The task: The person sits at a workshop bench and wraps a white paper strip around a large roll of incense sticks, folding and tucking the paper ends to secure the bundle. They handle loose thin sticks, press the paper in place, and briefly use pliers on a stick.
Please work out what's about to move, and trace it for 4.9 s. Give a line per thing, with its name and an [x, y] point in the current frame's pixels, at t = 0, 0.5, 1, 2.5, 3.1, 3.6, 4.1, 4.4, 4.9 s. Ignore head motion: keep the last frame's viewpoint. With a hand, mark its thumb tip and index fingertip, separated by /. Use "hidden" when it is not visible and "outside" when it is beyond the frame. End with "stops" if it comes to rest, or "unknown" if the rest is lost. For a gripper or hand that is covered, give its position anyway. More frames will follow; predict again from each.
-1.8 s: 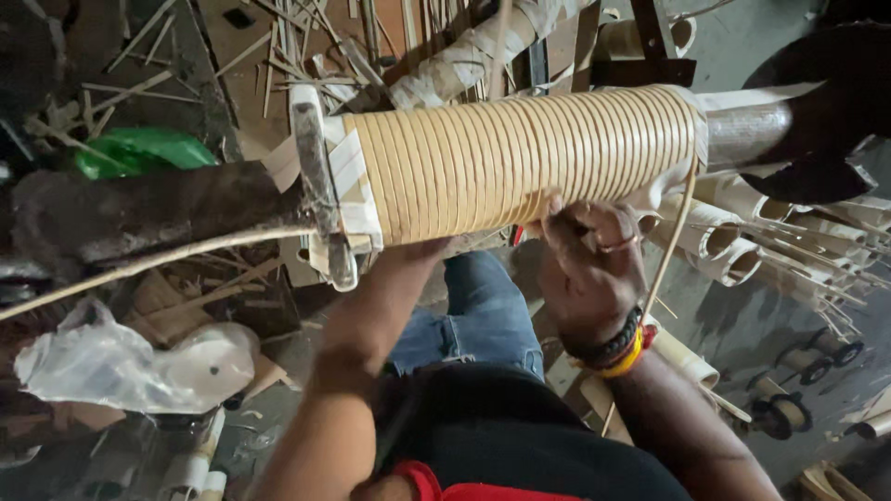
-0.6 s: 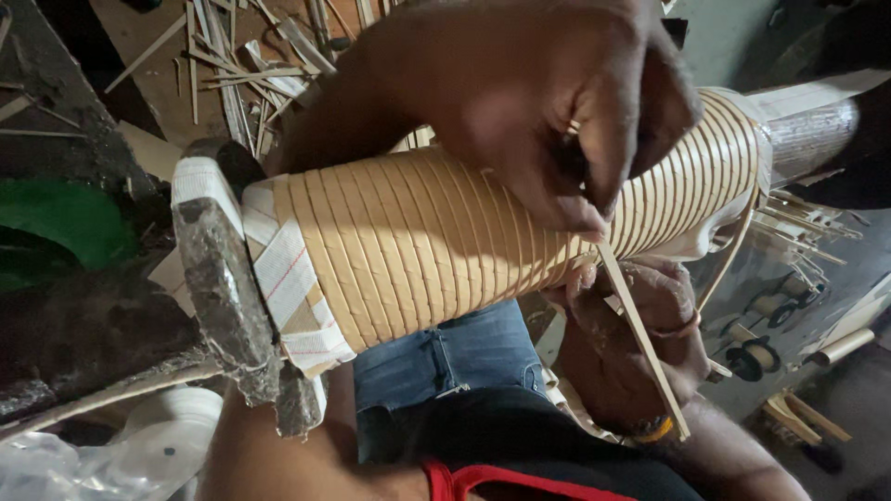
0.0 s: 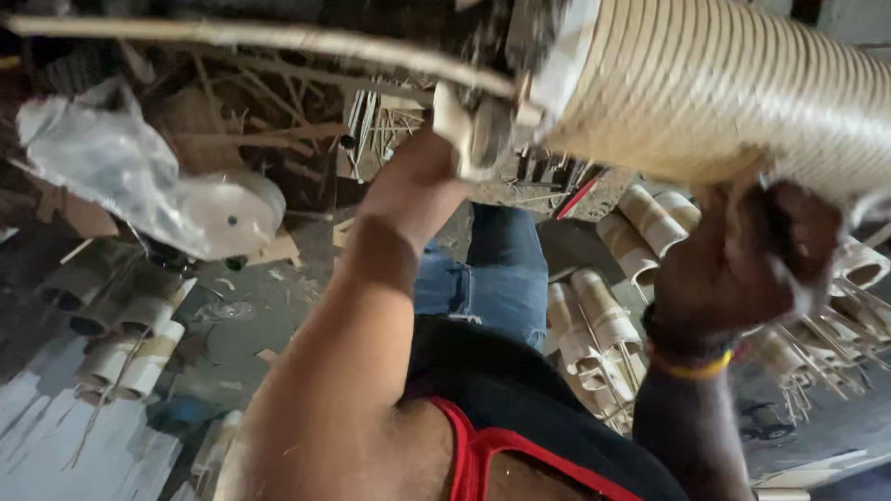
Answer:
narrow tan paper strip: [519, 312] [352, 349] [275, 349] [302, 370] [290, 330] [323, 316] [382, 317] [465, 292] [371, 340]
metal pliers: hidden hidden [581, 154] [537, 296] [530, 336] [546, 344] [556, 212] [586, 155] [594, 165]
left hand: [473, 157]/[484, 113] [363, 252]/[355, 251] [235, 406]/[215, 419] [511, 328]/[505, 326] [509, 326]/[517, 318] [495, 318]/[529, 306] [539, 270]/[547, 252] [459, 323]/[473, 305] [273, 346]/[246, 329]
right hand: [713, 202]/[733, 203] [541, 262]/[548, 233] [552, 150]/[597, 142] [506, 359]/[514, 287] [494, 363]/[495, 322] [501, 350]/[493, 333] [515, 222]/[510, 226] [525, 147]/[557, 138] outside

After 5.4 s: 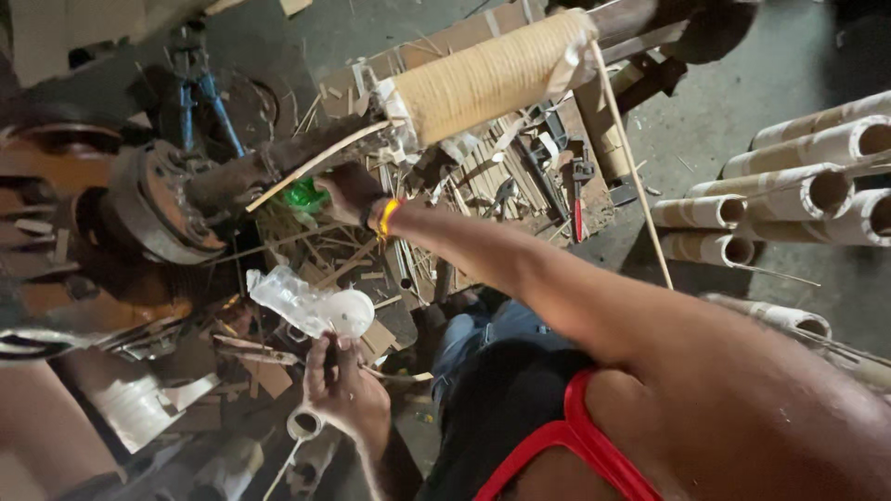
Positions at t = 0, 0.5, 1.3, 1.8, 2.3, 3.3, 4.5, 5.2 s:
narrow tan paper strip: [393, 377] [449, 299] [563, 135] [575, 122] [616, 116] [521, 180] [581, 50] [579, 119]
white wrapping tape: [561, 72] [561, 72] [561, 72] [561, 72] [561, 72] [561, 72] [518, 107] [540, 98]
left hand: [343, 343]/[330, 338] [433, 249]/[430, 233] [551, 174]/[547, 152] [558, 141]/[558, 128] [593, 143]/[594, 136] [613, 120]/[642, 82] [497, 136]/[497, 155] [514, 139]/[510, 169]
right hand: [324, 201]/[315, 185] [465, 214]/[455, 185] [578, 140]/[594, 88] [613, 125]/[615, 118] [688, 73]/[705, 62] [706, 65]/[703, 45] [582, 54]/[581, 56] [580, 96]/[574, 94]

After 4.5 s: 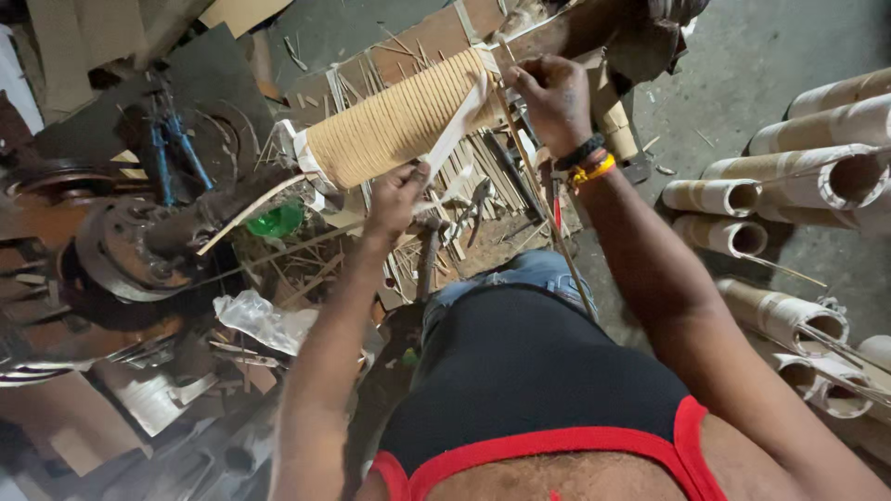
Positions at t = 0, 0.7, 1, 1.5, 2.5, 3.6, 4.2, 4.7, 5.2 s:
narrow tan paper strip: [512, 70] [509, 145] [510, 149] [512, 152] [501, 141] [512, 140] [526, 157] [530, 158] [534, 158]
white wrapping tape: [452, 132] [455, 135] [460, 132] [460, 132] [557, 98] [599, 153] [505, 145] [494, 160] [487, 152]
left hand: [432, 163]/[438, 178] [432, 177]/[435, 203] [436, 181]/[441, 202] [438, 183]/[442, 208] [700, 111]/[701, 95] [619, 189]/[603, 172] [505, 142]/[517, 123] [486, 188]/[486, 182] [513, 158]/[482, 104]
right hand: [512, 74]/[513, 75] [506, 123]/[503, 119] [507, 121]/[504, 115] [507, 121]/[503, 115] [496, 112]/[500, 103] [506, 114]/[499, 114] [513, 108]/[503, 107] [517, 111]/[506, 109] [520, 109]/[509, 110]

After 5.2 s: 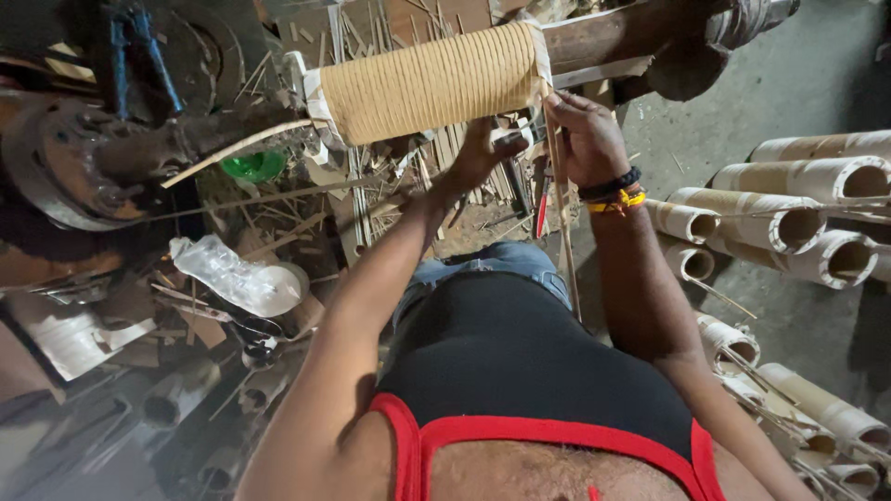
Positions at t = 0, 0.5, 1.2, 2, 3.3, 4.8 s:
narrow tan paper strip: [555, 153] [555, 153] [554, 148] [549, 146] [539, 155] [524, 157]
white wrapping tape: [510, 136] [518, 118] [515, 122] [509, 125] [505, 120] [598, 151]
left hand: [537, 149]/[514, 84] [503, 129]/[518, 126] [488, 149]/[482, 167] [487, 158]/[477, 171] [486, 153]/[474, 174] [668, 206]/[657, 206]
right hand: [554, 99]/[541, 97] [551, 101]/[540, 96] [553, 103]/[543, 96] [539, 59]/[541, 75] [534, 63]/[530, 71] [530, 106]/[515, 113]

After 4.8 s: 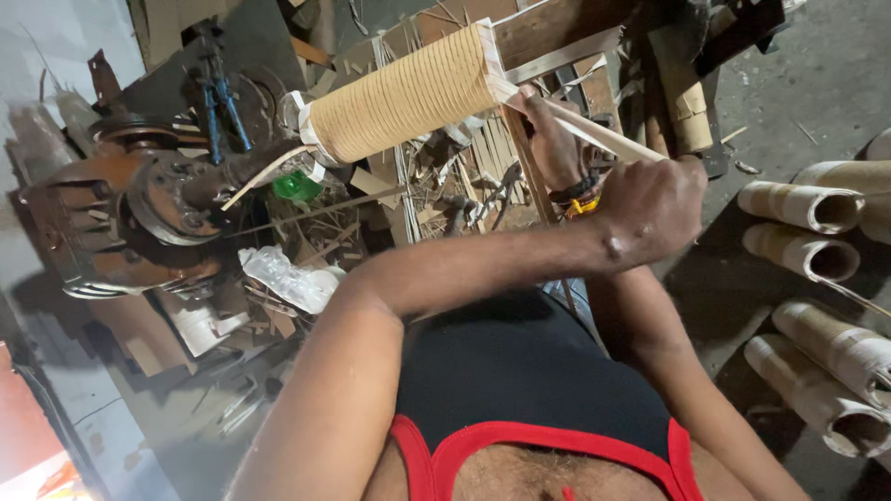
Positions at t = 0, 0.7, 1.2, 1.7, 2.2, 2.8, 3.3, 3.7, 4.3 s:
narrow tan paper strip: [525, 153] [533, 169] [541, 162] [543, 149] [554, 173] [570, 151] [561, 199] stops
white wrapping tape: [601, 136] [495, 165] [507, 138] [514, 123] [502, 163] [624, 125] [635, 280] [645, 298] [564, 126]
left hand: [692, 191]/[683, 192] [520, 107]/[521, 121] [515, 127]/[513, 139] [510, 138]/[505, 158] [500, 212]/[502, 226] [716, 190]/[703, 181] [550, 142]/[529, 127] [555, 138]/[551, 146] [551, 142]/[550, 142]
right hand: [521, 101]/[511, 109] [503, 168]/[485, 195] [524, 91]/[517, 95] [522, 93]/[523, 97] [543, 128]/[538, 124] [587, 163]/[570, 171] [542, 150]/[526, 173] [560, 161]/[529, 191] [604, 134]/[593, 134]

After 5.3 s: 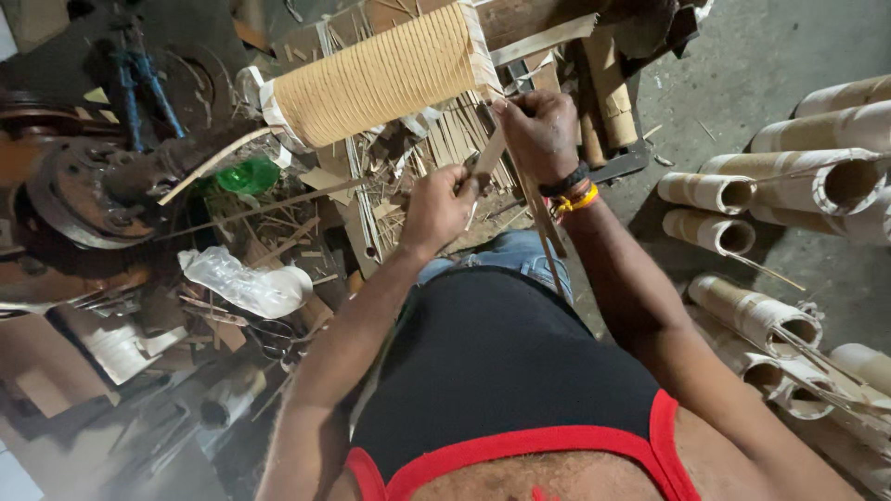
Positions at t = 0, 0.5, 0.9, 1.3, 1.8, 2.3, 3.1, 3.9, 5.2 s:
narrow tan paper strip: [532, 192] [533, 191] [529, 184] [536, 186] [527, 181] [545, 192] [529, 175] [539, 197] [525, 166]
white wrapping tape: [490, 153] [490, 161] [492, 157] [490, 156] [491, 165] [509, 162] [575, 207] [501, 185] [506, 122]
left hand: [479, 183]/[476, 191] [487, 193]/[478, 202] [487, 190]/[478, 201] [484, 198]/[480, 199] [488, 202]/[478, 214] [527, 196]/[517, 211] [587, 263]/[559, 240] [525, 120]/[519, 121] [522, 150]/[522, 152]
right hand: [499, 100]/[509, 117] [514, 127]/[512, 130] [498, 86]/[501, 106] [496, 66]/[503, 72] [517, 136]/[513, 132] [539, 173]/[527, 157] [550, 153]/[525, 150] [481, 290]/[458, 240] [500, 119]/[502, 128]

